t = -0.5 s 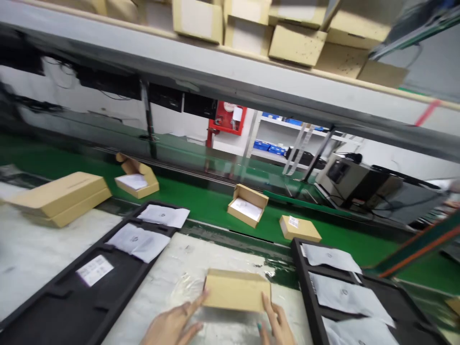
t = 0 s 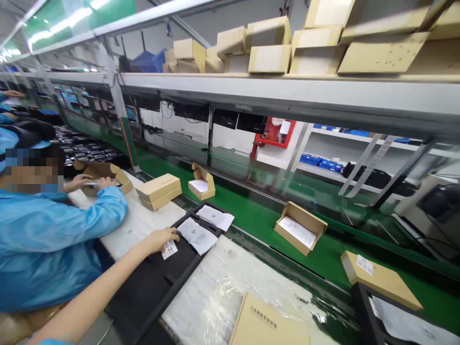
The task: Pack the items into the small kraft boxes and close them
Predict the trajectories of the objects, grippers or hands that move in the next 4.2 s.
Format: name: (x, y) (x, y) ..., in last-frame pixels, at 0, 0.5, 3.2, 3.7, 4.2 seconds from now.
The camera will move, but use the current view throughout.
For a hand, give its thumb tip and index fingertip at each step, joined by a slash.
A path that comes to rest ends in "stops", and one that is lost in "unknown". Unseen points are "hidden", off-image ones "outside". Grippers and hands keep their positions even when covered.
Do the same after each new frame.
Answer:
small kraft box: (270, 325) (259, 295) hidden (295, 235) (295, 235)
item in white bag: (197, 235) (197, 235) hidden hidden outside
white barcode label: (185, 241) (195, 236) hidden hidden (335, 247)
right hand: (238, 323)/(241, 303) (270, 313)/(259, 297) unknown

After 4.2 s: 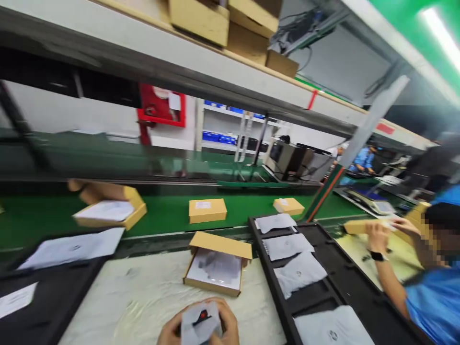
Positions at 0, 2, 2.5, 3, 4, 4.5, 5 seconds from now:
small kraft box: (216, 264) (216, 264) (213, 265) (210, 267) (216, 263) (214, 266) (213, 278)
item in white bag: (201, 324) hidden hidden (209, 280) (207, 267) (216, 269) hidden

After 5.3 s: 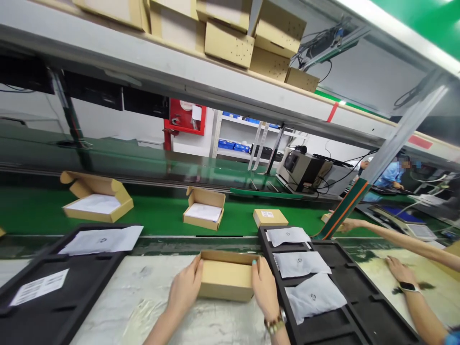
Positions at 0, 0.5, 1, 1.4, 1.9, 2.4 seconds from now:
small kraft box: (226, 276) (226, 278) (227, 281) (227, 281) (214, 283) (202, 286)
white barcode label: (40, 287) (40, 287) (40, 287) (40, 287) (31, 289) (107, 254)
left hand: (199, 266)/(203, 256) (202, 263)/(209, 255) (198, 292)/(209, 261) (197, 288)/(205, 268) (62, 294)/(82, 278) (107, 257)/(117, 245)
right hand: (256, 263)/(251, 259) (262, 272)/(255, 265) (254, 297)/(254, 267) (256, 297)/(254, 278) unknown

